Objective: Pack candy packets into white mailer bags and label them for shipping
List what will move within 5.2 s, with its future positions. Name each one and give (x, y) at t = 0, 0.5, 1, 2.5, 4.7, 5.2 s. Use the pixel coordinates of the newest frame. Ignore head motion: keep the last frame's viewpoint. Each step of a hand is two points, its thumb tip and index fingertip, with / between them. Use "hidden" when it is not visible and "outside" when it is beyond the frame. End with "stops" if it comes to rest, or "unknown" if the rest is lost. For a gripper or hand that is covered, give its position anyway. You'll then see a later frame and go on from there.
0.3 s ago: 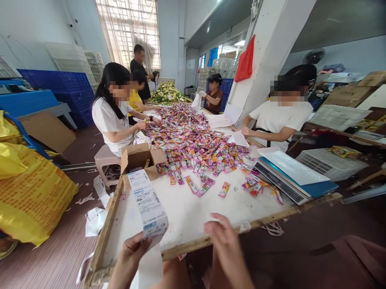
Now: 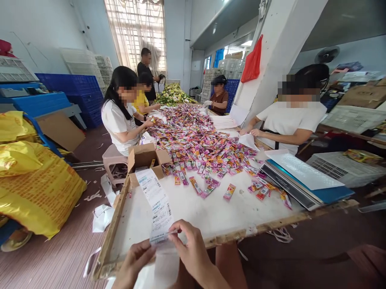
long strip of shipping labels: (159, 210) (124, 209) (136, 214) (137, 215) hidden (133, 215)
white shipping label: (162, 226) (232, 205) (212, 230) (206, 235) hidden (254, 196)
white mailer bag: hidden hidden hidden hidden (213, 157) (200, 187)
left hand: (156, 242)/(162, 243) (131, 229)/(132, 224) (145, 233)/(144, 232) (146, 232)/(143, 233) unknown
right hand: (172, 240)/(167, 233) (240, 208)/(241, 207) (219, 223)/(218, 222) (220, 220)/(211, 219) unknown

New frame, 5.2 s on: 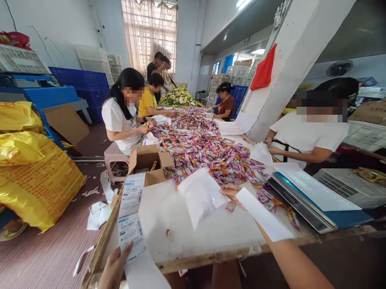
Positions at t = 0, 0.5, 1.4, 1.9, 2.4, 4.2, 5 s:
long strip of shipping labels: (130, 221) (131, 222) (130, 222) (132, 223) (140, 223) hidden (127, 217)
white shipping label: (263, 214) (198, 216) (189, 229) (193, 221) hidden hidden hidden
white mailer bag: (202, 195) (199, 231) (199, 233) (199, 238) hidden hidden hidden
white shipping label: (131, 233) (132, 233) (131, 234) (132, 235) (141, 235) (266, 222) (239, 222)
left hand: (138, 242)/(135, 242) (137, 243)/(137, 241) (137, 247)/(136, 243) (139, 246)/(136, 241) (146, 244)/(143, 229) unknown
right hand: (223, 194)/(224, 192) (202, 198)/(203, 202) (181, 228)/(185, 208) (205, 231)/(208, 226) (304, 268)/(304, 256) (267, 227)/(270, 225) (238, 233)/(244, 231)

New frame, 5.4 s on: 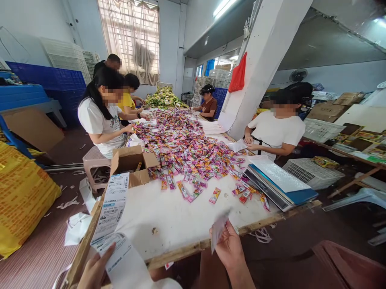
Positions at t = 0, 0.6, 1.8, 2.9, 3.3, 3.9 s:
white shipping label: (220, 230) (209, 240) (197, 238) (198, 259) (185, 235) (170, 207)
right hand: (222, 219)/(225, 225) (222, 218)/(214, 215) (216, 220)/(203, 218) (183, 215)/(182, 224) unknown

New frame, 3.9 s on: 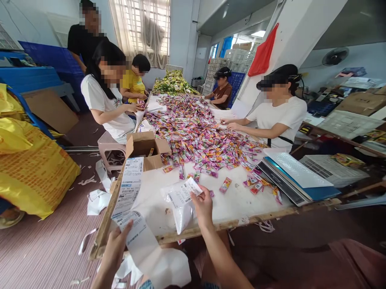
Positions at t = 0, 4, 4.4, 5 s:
long strip of shipping labels: (125, 204) (158, 191) stops
white mailer bag: (297, 169) (303, 164) (307, 168) (205, 223)
left hand: (134, 220)/(134, 219) (197, 219)/(200, 221) unknown
right hand: (193, 192)/(199, 187) (323, 179)/(327, 181) (302, 176)/(301, 179) (203, 217)/(201, 199)

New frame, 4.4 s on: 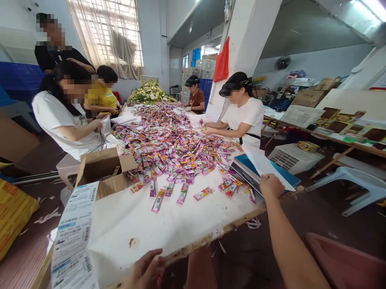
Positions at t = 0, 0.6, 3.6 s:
white mailer bag: (265, 167) (157, 260) (155, 287)
right hand: (263, 175)/(263, 179) (150, 256)/(150, 231) (202, 200)/(200, 199)

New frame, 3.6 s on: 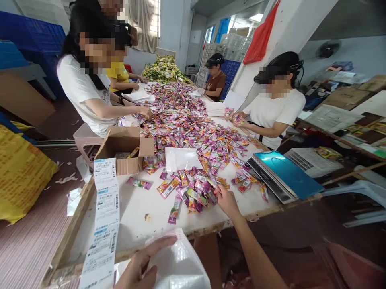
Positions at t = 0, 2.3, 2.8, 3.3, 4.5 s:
white mailer bag: (178, 263) hidden hidden hidden (193, 259)
bunch of green candy packets: hidden (190, 141) (184, 141) (200, 149) (181, 258)
right hand: (218, 190)/(215, 189) (191, 143)/(193, 142) (183, 141)/(186, 143) (191, 149)/(188, 150) (186, 282)/(175, 250)

